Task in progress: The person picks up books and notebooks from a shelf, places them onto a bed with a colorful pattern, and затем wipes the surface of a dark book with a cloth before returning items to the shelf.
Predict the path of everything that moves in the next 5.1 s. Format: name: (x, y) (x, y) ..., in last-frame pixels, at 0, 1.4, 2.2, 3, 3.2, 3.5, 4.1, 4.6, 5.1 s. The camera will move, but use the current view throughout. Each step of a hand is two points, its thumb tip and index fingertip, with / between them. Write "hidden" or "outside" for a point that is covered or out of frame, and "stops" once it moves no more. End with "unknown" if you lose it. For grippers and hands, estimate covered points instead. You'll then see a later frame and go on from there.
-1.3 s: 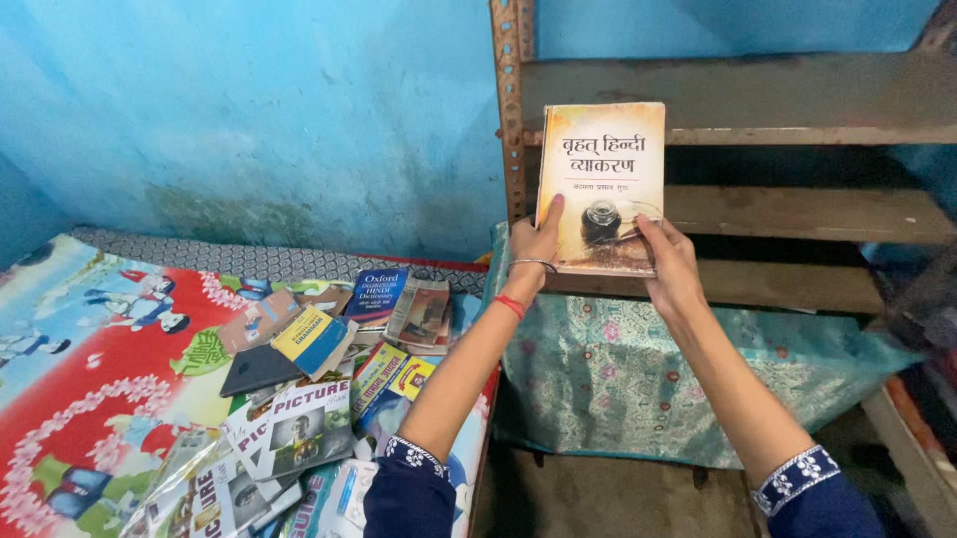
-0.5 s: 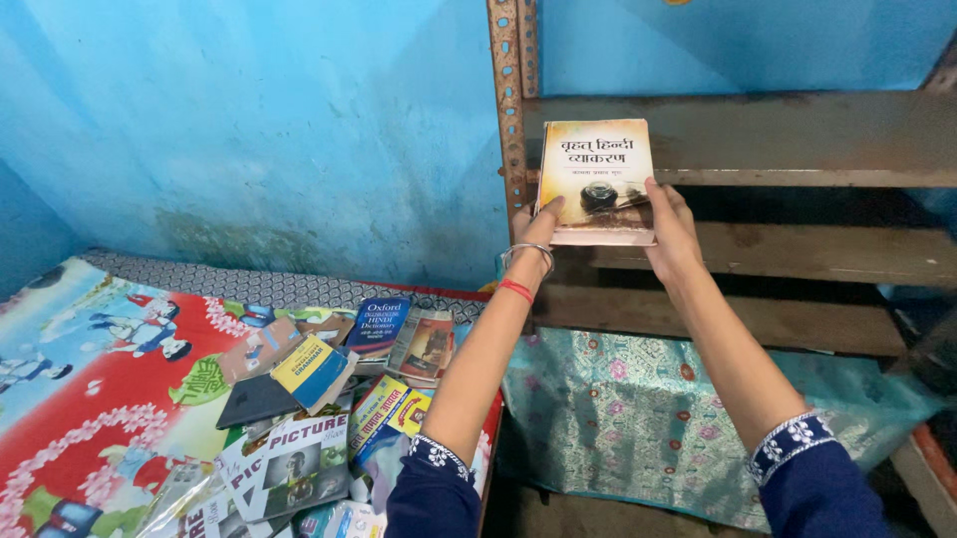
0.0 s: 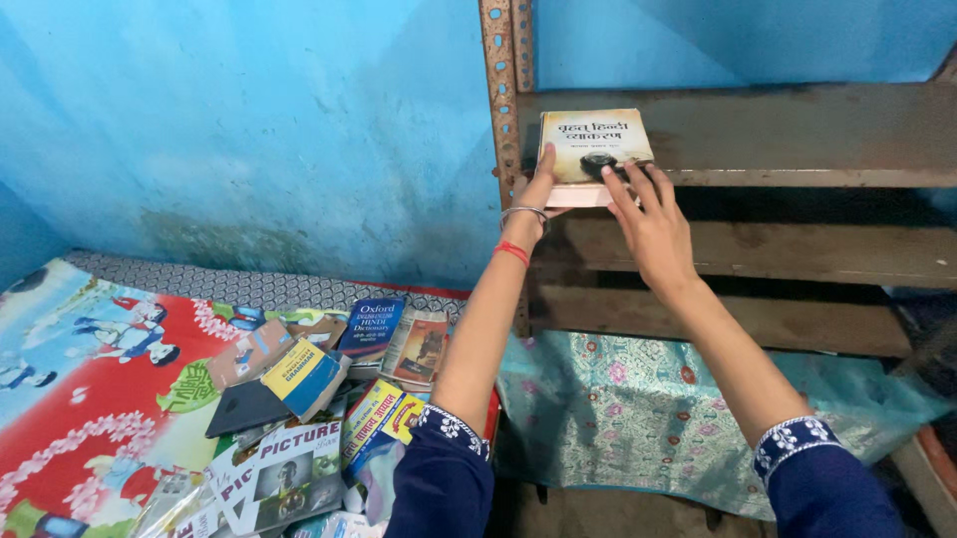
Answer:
cream Hindi grammar book: (595, 152) (586, 130) (581, 133) hidden hidden hidden hidden hidden hidden
yellow and blue English grammar book: (304, 377) (304, 377) (304, 377) (304, 377) (304, 377) (304, 377) (304, 377) (304, 377) (301, 413)
blue and lilac cloth: (381, 481) (381, 481) (381, 481) (381, 481) (381, 481) (381, 481) (381, 481) (378, 491) (375, 501)
left hand: (550, 151)/(549, 173) (551, 198)/(562, 142) (462, 260)/(457, 216) (290, 394)/(272, 358) (265, 423)/(242, 389) (250, 451)/(228, 420) (269, 474)/(250, 452) (264, 497)/(249, 469) (302, 476)/(277, 481)
right hand: (610, 207)/(606, 170) (609, 181)/(600, 141) (496, 272)/(500, 227) (365, 391)/(361, 350) (348, 412)/(338, 372) (331, 434)/(325, 395) (335, 461)/(321, 436) (313, 432)/(318, 430) (302, 437)/(308, 449)

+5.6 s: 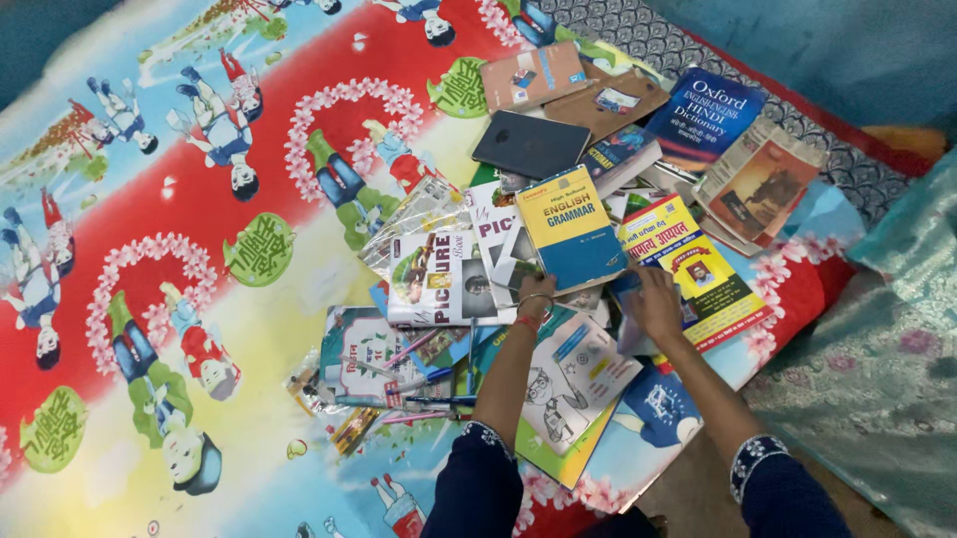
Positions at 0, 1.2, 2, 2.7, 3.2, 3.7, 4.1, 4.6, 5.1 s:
yellow and blue English grammar book: (571, 230) (565, 264) (562, 258) (564, 264) (566, 264) (570, 260) (564, 257) stops
blue and lilac cloth: (637, 318) (590, 293) (572, 241) (563, 254) (569, 270) (554, 236) (558, 228) (577, 236) (587, 263)
left hand: (555, 269)/(547, 270) (541, 321)/(526, 256) (536, 299)/(528, 254) (529, 275)/(521, 249) (535, 277)/(524, 240) (529, 279)/(525, 244) (533, 287)/(533, 243) (524, 282)/(518, 239) (541, 315)/(519, 240)
right hand: (629, 294)/(631, 263) (552, 308)/(545, 278) (541, 256)/(534, 230) (534, 268)/(528, 241) (539, 294)/(533, 259) (526, 248)/(524, 219) (533, 236)/(532, 209) (555, 240)/(559, 211) (565, 271)/(568, 241)

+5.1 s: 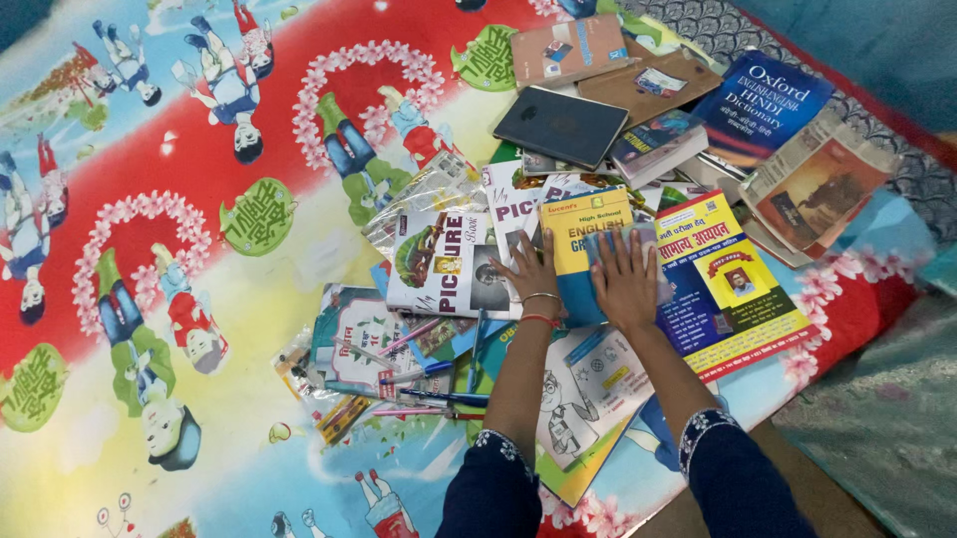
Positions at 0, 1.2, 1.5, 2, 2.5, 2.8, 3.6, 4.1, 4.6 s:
yellow and blue English grammar book: (595, 256) (600, 257) (600, 255) (601, 254) (600, 254) (601, 254) (599, 255) (603, 262) (613, 267)
blue and lilac cloth: (625, 262) (590, 254) (582, 231) (578, 217) (596, 273) (601, 274) (623, 216) (639, 279) (656, 329)
left hand: (562, 313)/(546, 227) (560, 314)/(542, 234) (562, 315)/(544, 233) (559, 312)/(534, 226) (559, 311)/(534, 226) (560, 311)/(539, 230) (560, 314)/(538, 232) (556, 317)/(543, 234) (579, 311)/(559, 290)
right hand: (595, 267)/(603, 233) (552, 262)/(551, 232) (548, 242)/(545, 212) (543, 228)/(543, 196) (560, 282)/(557, 250) (563, 287)/(558, 254) (593, 218)/(599, 186) (609, 279)/(621, 247) (622, 333)/(634, 298)

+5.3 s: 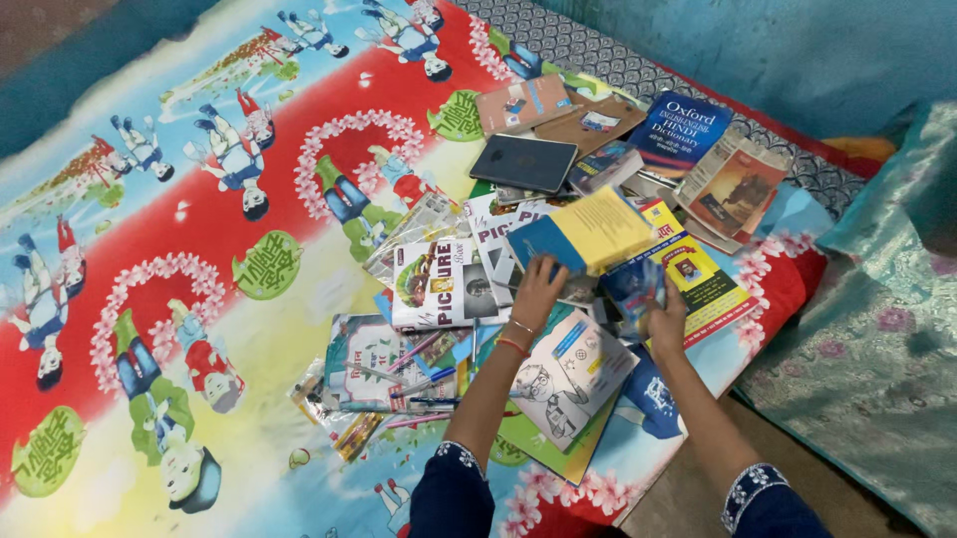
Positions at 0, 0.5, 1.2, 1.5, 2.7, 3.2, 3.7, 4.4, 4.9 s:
yellow and blue English grammar book: (583, 236) (582, 271) (587, 266) (586, 269) (577, 275) (579, 273) (587, 274) (581, 269) (576, 263)
blue and lilac cloth: (643, 296) (557, 304) (554, 262) (561, 260) (598, 245) (615, 270) (557, 299) (618, 257) (603, 232)
left hand: (554, 286)/(564, 266) (518, 290)/(523, 252) (540, 322)/(520, 252) (536, 299)/(525, 251) (519, 284)/(521, 257) (517, 285)/(519, 254) (523, 289)/(520, 257) (529, 312)/(520, 253) (541, 322)/(520, 251)
right hand: (646, 297)/(660, 268) (546, 317)/(546, 283) (531, 273)/(528, 245) (537, 267)/(532, 241) (592, 247)/(594, 221) (609, 270)/(623, 246) (536, 315)/(538, 287) (614, 256)/(626, 231) (593, 230)/(606, 205)

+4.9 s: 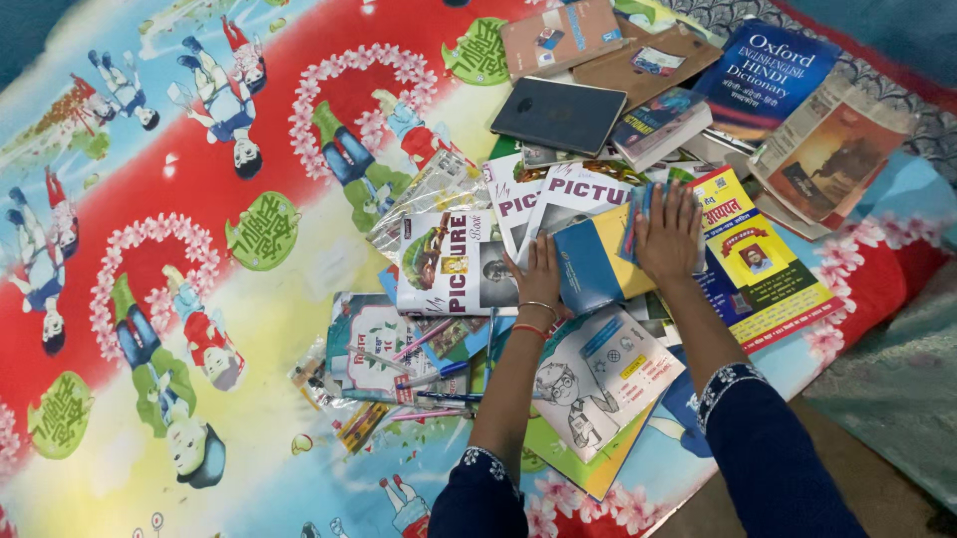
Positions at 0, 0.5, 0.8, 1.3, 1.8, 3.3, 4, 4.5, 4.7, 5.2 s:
yellow and blue English grammar book: (615, 256) (625, 252) (625, 255) (632, 249) (632, 254) (613, 304) stops
blue and lilac cloth: (652, 221) (630, 229) (603, 245) (597, 275) (692, 311) (635, 327) (746, 313) (639, 328) (665, 324) (656, 323)
left hand: (567, 322)/(546, 238) (567, 322)/(546, 238) (566, 322)/(544, 238) (561, 299)/(550, 232) (571, 322)/(552, 236) (591, 308)/(582, 291) (601, 328)/(579, 299) (581, 319)/(583, 303) (591, 321)/(587, 297) (592, 316)/(586, 294)
right hand: (639, 218)/(660, 186) (599, 233)/(611, 199) (574, 248)/(582, 213) (569, 292)/(564, 255) (707, 318)/(707, 308) (609, 347)/(575, 307) (738, 326)/(706, 275) (616, 343)/(596, 300) (637, 341)/(618, 297) (632, 331)/(622, 284)

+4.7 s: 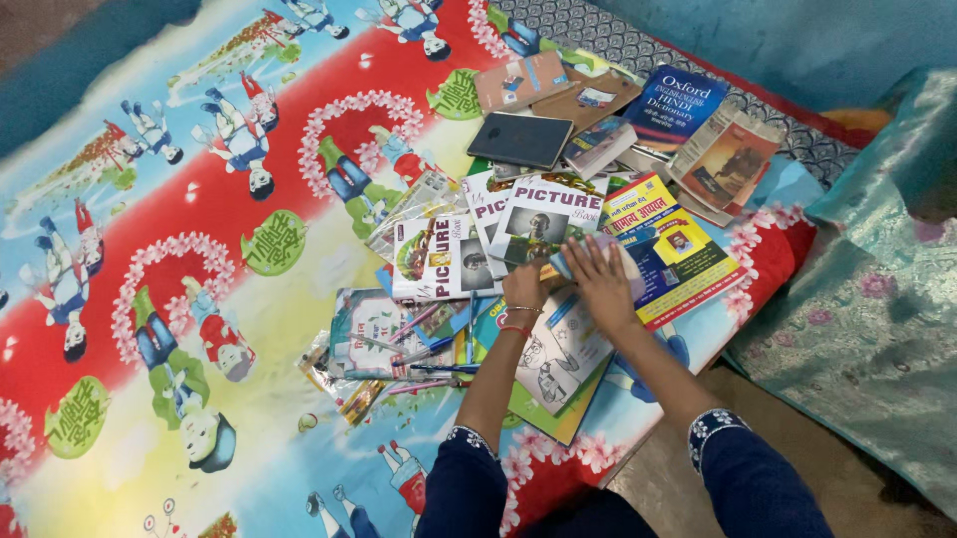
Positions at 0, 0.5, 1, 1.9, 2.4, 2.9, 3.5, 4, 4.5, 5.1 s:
yellow and blue English grammar book: (570, 267) (571, 266) (571, 264) (571, 266) (582, 267) (543, 271) (534, 277) (541, 275) stops
blue and lilac cloth: (601, 265) (596, 269) (637, 253) (658, 242) (596, 256) (542, 244) (541, 248) (595, 271) (541, 251) (546, 258)
left hand: (551, 280)/(547, 261) (552, 278)/(546, 260) (554, 277)/(549, 259) (553, 283)/(547, 265) (587, 283)/(583, 263) (544, 254)/(535, 237) (526, 273)/(512, 253) (523, 288)/(511, 250) (547, 273)/(533, 244) (520, 277)/(511, 270)
right hand: (584, 282)/(566, 245) (581, 279)/(569, 239) (615, 259)/(608, 222) (658, 243)/(657, 204) (613, 269)/(594, 237) (548, 269)/(522, 232) (547, 267)/(519, 239) (584, 264)/(571, 237) (560, 265)/(548, 231) (535, 282)/(504, 253)

